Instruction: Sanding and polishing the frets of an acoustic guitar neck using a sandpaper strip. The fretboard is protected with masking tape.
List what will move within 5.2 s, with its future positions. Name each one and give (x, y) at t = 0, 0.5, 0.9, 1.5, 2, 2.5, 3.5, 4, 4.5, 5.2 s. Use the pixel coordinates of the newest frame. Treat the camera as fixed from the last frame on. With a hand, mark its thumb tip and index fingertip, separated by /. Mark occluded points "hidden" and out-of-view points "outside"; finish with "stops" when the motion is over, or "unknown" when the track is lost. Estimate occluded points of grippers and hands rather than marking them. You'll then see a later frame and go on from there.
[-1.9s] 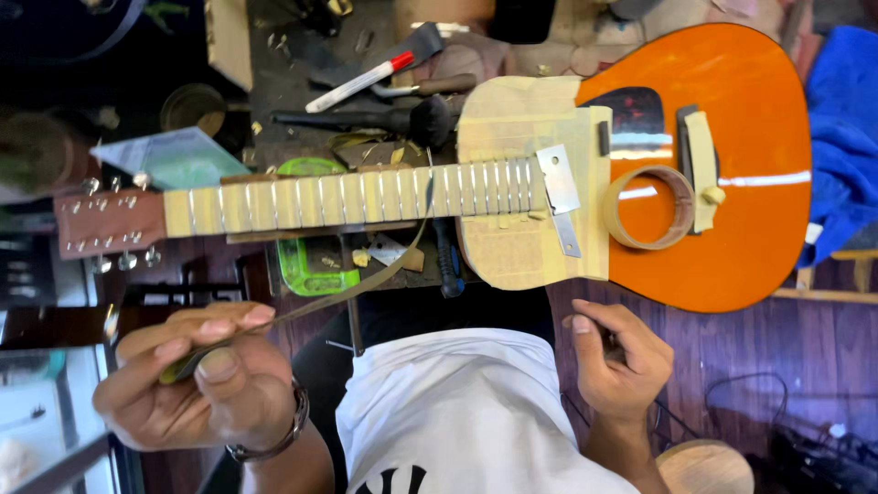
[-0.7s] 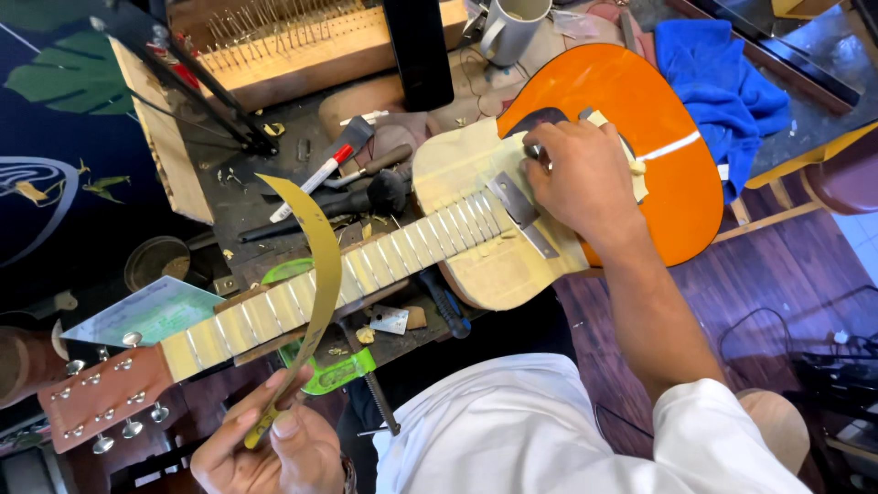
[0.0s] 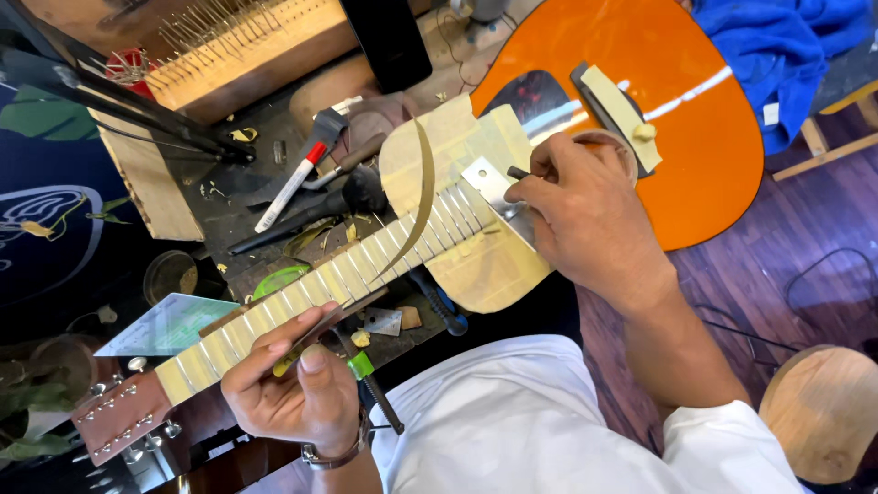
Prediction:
long sandpaper strip with yellow backing: (398, 258) (236, 376) (127, 427) (205, 458) (118, 431) (212, 410) (224, 469) (208, 433) (206, 408) (218, 381)
small dark sanding block: (519, 173) (457, 202) (466, 215) (480, 237) (492, 256) (376, 381) (326, 406) (343, 395) (328, 406) hidden
flat metal fret rocker plate: (491, 185) (392, 240) (346, 234) (221, 257) (148, 270) stops
left hand: (314, 351)/(282, 352) outside outside outside outside outside outside outside outside outside
right hand: (541, 200)/(515, 196) (408, 269)/(431, 262) (369, 236)/(389, 237) (233, 245)/(233, 251) (351, 359)/(332, 365) (252, 475)/outside outside outside outside (256, 492)/(252, 482)

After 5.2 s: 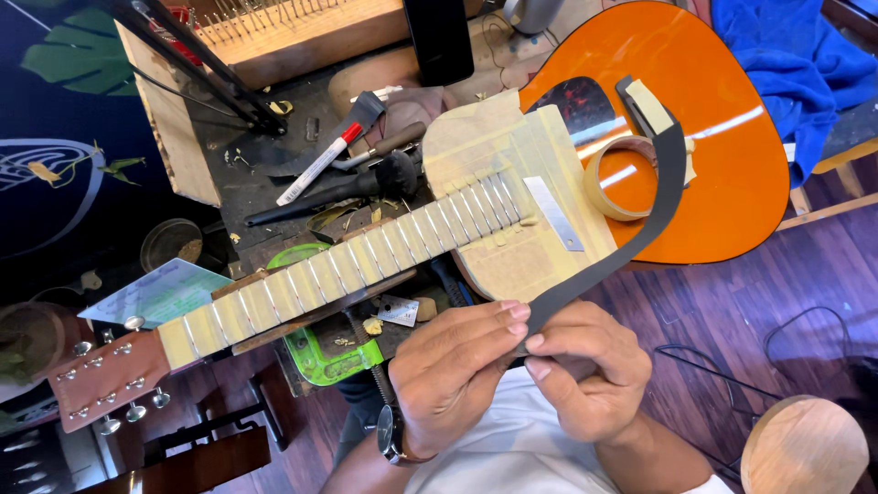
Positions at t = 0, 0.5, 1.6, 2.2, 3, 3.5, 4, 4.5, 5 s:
long sandpaper strip with yellow backing: (645, 236) (651, 250) (729, 315) (704, 327) (608, 430) outside (672, 493) (601, 422) (699, 311)
left hand: (519, 340)/(524, 327) (544, 350)/(548, 341) (614, 374)/(620, 373) (576, 365)/(583, 368) (552, 393)/(554, 387) unknown
right hand: (537, 359)/(538, 348) (549, 376)/(554, 364) (614, 409)/(603, 400) (571, 402)/(561, 388) (573, 387)/(569, 358) (659, 435)/(625, 418) (654, 435)/(610, 406) (565, 382)/(555, 371) (558, 308)/(571, 284)

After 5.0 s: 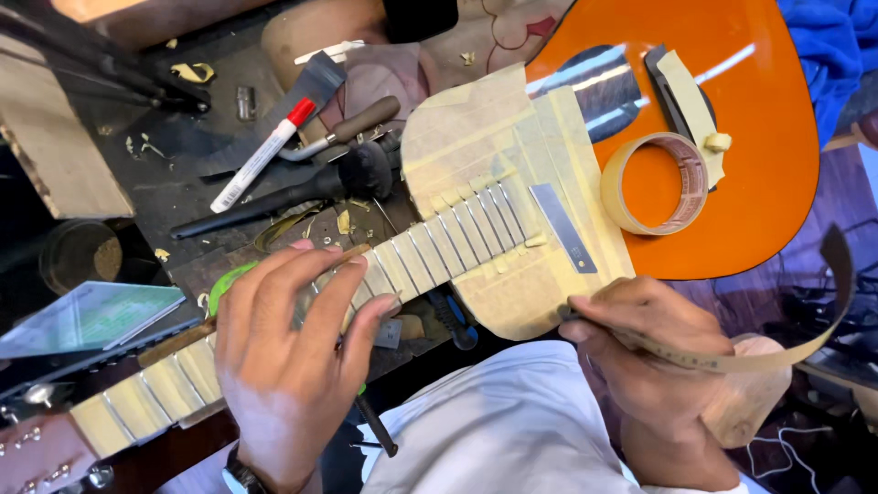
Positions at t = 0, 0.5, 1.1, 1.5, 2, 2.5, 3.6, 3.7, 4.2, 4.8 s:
long sandpaper strip with yellow backing: (748, 362) (718, 321) (674, 286) (685, 305) (650, 126) (708, 284) (681, 284) (679, 229) (663, 223) (633, 136)
left hand: (408, 303)/(380, 283) (402, 301)/(343, 253) (390, 294)/(341, 250) (388, 294)/(341, 249) (388, 295)/(345, 257) (390, 295)/(345, 252) (419, 316)/(349, 255) (418, 319)/(350, 256) stops
right hand: (561, 341)/(576, 313) (541, 260)/(553, 251) (515, 250)/(526, 242) (508, 247)/(520, 234) (476, 175)/(484, 170) (509, 222)/(514, 214) (512, 237)/(518, 225) (499, 207)/(502, 203) (508, 221)/(511, 213) (485, 194)/(491, 188)

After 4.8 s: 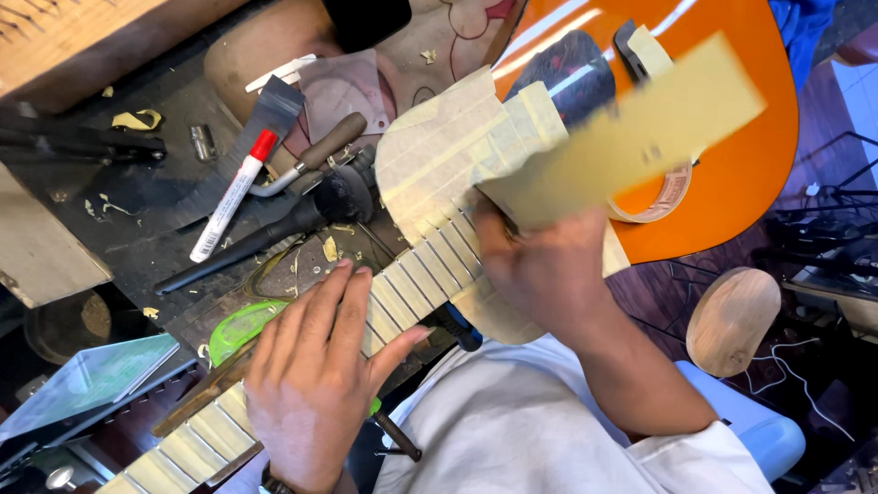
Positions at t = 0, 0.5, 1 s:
long sandpaper strip with yellow backing: (624, 144) (635, 167) (622, 185)

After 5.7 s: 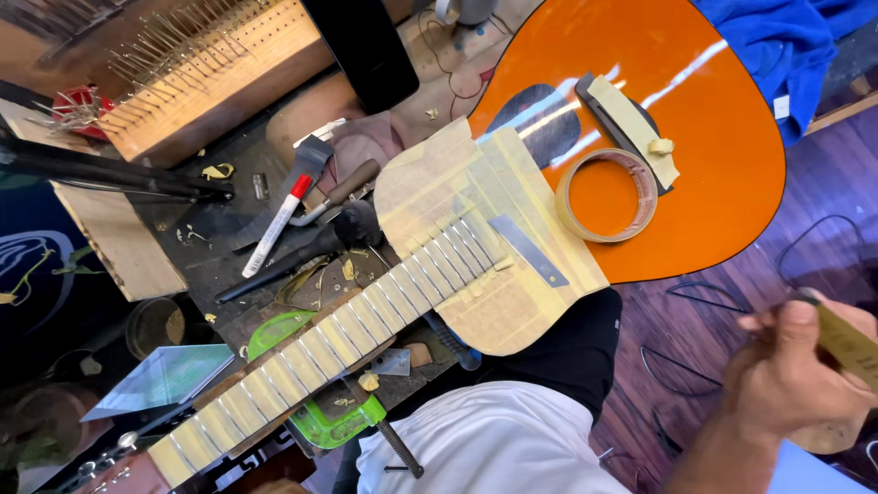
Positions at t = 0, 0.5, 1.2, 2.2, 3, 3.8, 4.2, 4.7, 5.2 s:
long sandpaper strip with yellow backing: (848, 343) (645, 324) (611, 276) (591, 228) (604, 300) (602, 309) (614, 317) (628, 333) (622, 316)
right hand: (805, 301)/(815, 304) (513, 295)/(518, 287) (485, 249)/(485, 244) (482, 234)/(482, 233) (486, 253)/(488, 250) (490, 262)/(490, 259) stops

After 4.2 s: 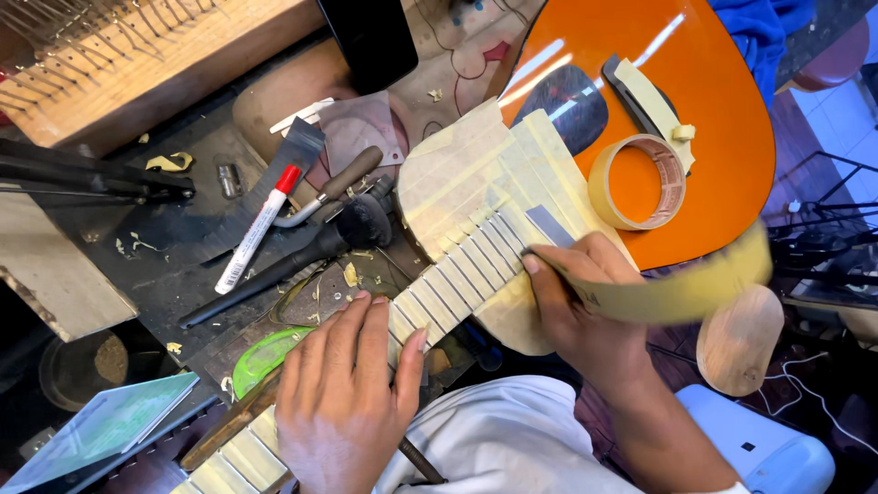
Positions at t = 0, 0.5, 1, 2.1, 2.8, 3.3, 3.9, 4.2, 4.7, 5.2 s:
long sandpaper strip with yellow backing: (672, 298) (689, 313) (679, 296) (665, 269) (674, 291) (655, 281) (623, 214) (646, 270) (657, 267) (660, 275)
right hand: (534, 251)/(528, 246) (531, 254)/(529, 244) (530, 247)/(528, 246) (542, 255)/(535, 263) (532, 250)/(526, 254) (531, 244)/(527, 250) (519, 229)/(515, 230) (513, 241)/(513, 242) (519, 244)/(518, 239) (522, 247)/(522, 246)

